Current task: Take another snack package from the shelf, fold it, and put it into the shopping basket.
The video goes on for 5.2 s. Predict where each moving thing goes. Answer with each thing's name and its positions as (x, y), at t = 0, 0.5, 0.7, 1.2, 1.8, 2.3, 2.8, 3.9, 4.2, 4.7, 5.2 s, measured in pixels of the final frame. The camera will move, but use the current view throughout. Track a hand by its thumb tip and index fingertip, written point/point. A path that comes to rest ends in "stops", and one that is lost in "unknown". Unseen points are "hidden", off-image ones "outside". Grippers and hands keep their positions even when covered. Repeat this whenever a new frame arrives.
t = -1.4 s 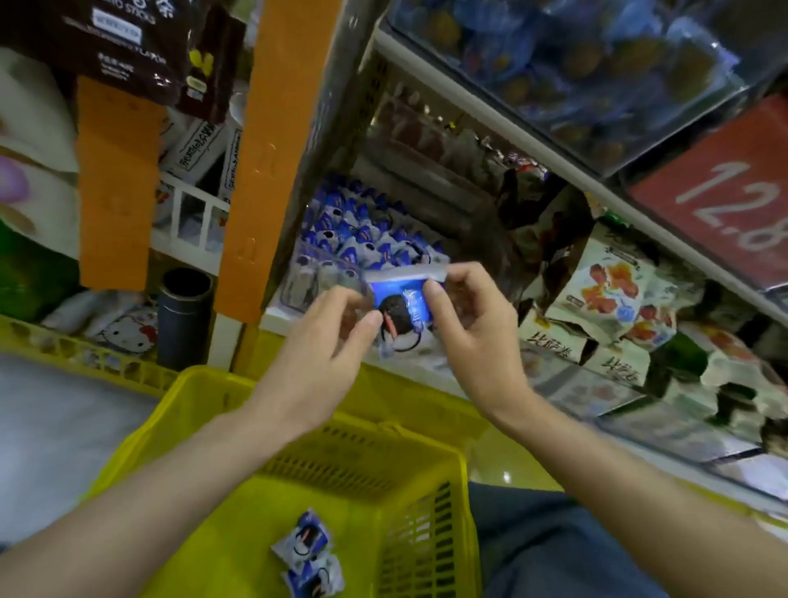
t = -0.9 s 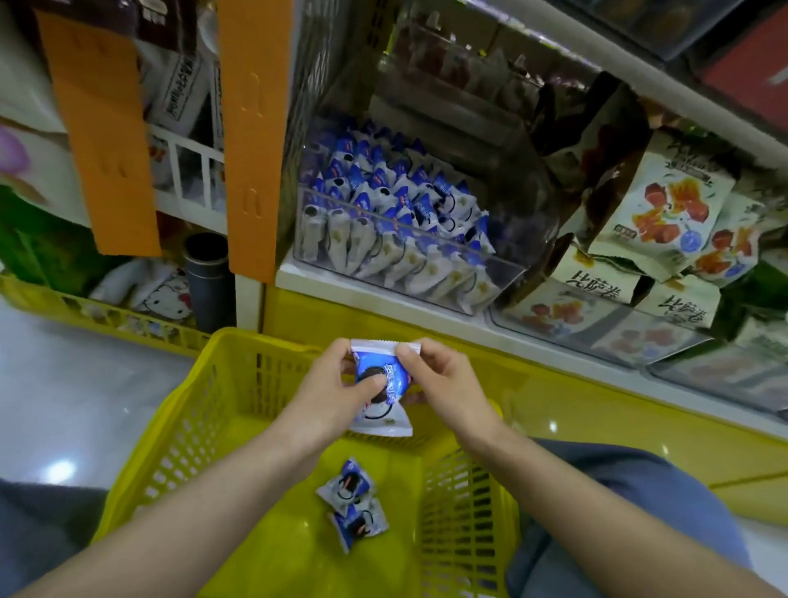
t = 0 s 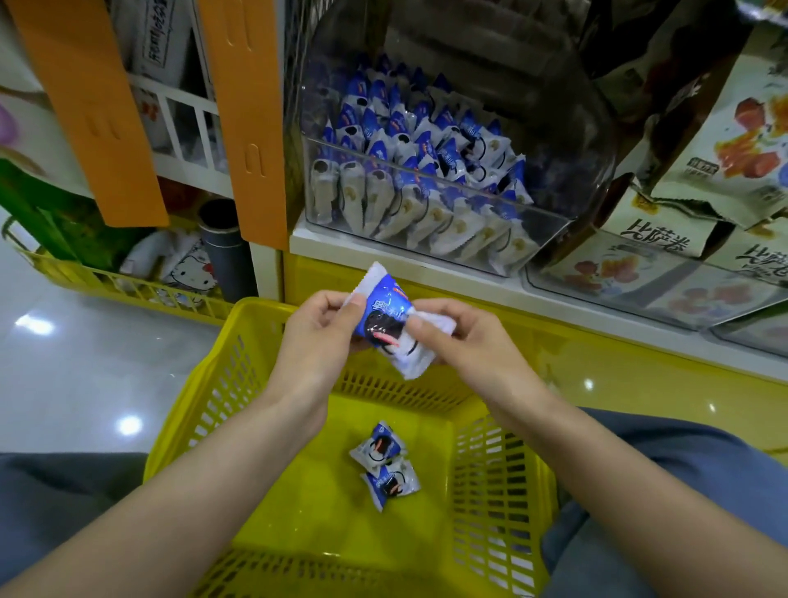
small blue and white cookie packet: (394, 323) (416, 353) (398, 328) (388, 332) (384, 324) (390, 322) (410, 339) (397, 329) (394, 327) (404, 321) (383, 300)
left hand: (362, 293)/(370, 303) (415, 324)/(415, 325) (382, 305)/(385, 306) (372, 299)/(371, 316) (390, 298)/(394, 296) (383, 302)/(370, 274) (419, 341)/(431, 296) (386, 314)/(384, 300) (380, 303)/(370, 315) (416, 301)/(420, 318) (352, 261)/(381, 281)
right hand: (405, 320)/(400, 307) (424, 300)/(412, 315) (419, 305)/(402, 304) (395, 336)/(392, 323) (389, 355)/(390, 313) (400, 322)/(385, 325) (413, 303)/(396, 314) (389, 327)/(383, 309) (389, 329)/(379, 312) (389, 324)/(408, 290) (398, 327)/(395, 306)

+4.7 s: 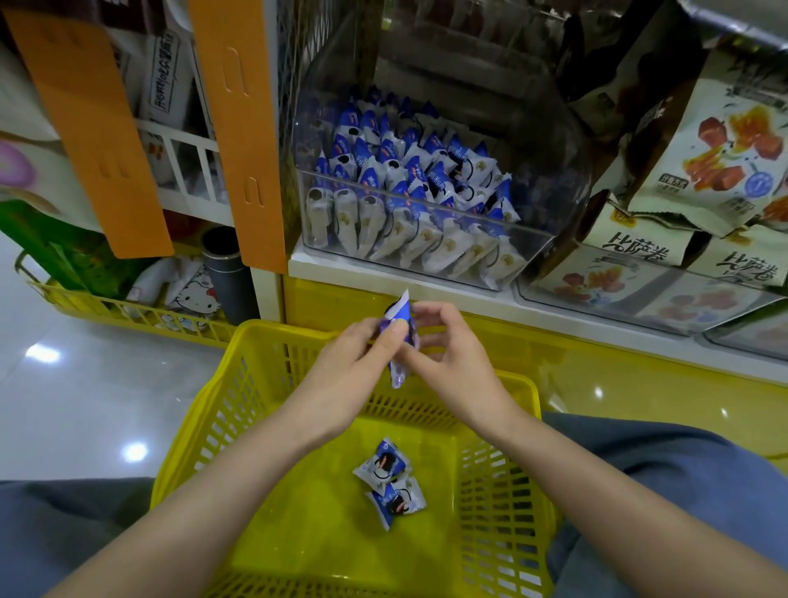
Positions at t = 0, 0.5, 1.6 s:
small blue and white cookie packet: (399, 338) (378, 318) (472, 104)
left hand: (409, 319)/(414, 334) (347, 283)/(375, 301) (390, 198)/(376, 213)
right hand: (385, 342)/(402, 307) (393, 344)/(391, 324) (477, 105)/(483, 105)

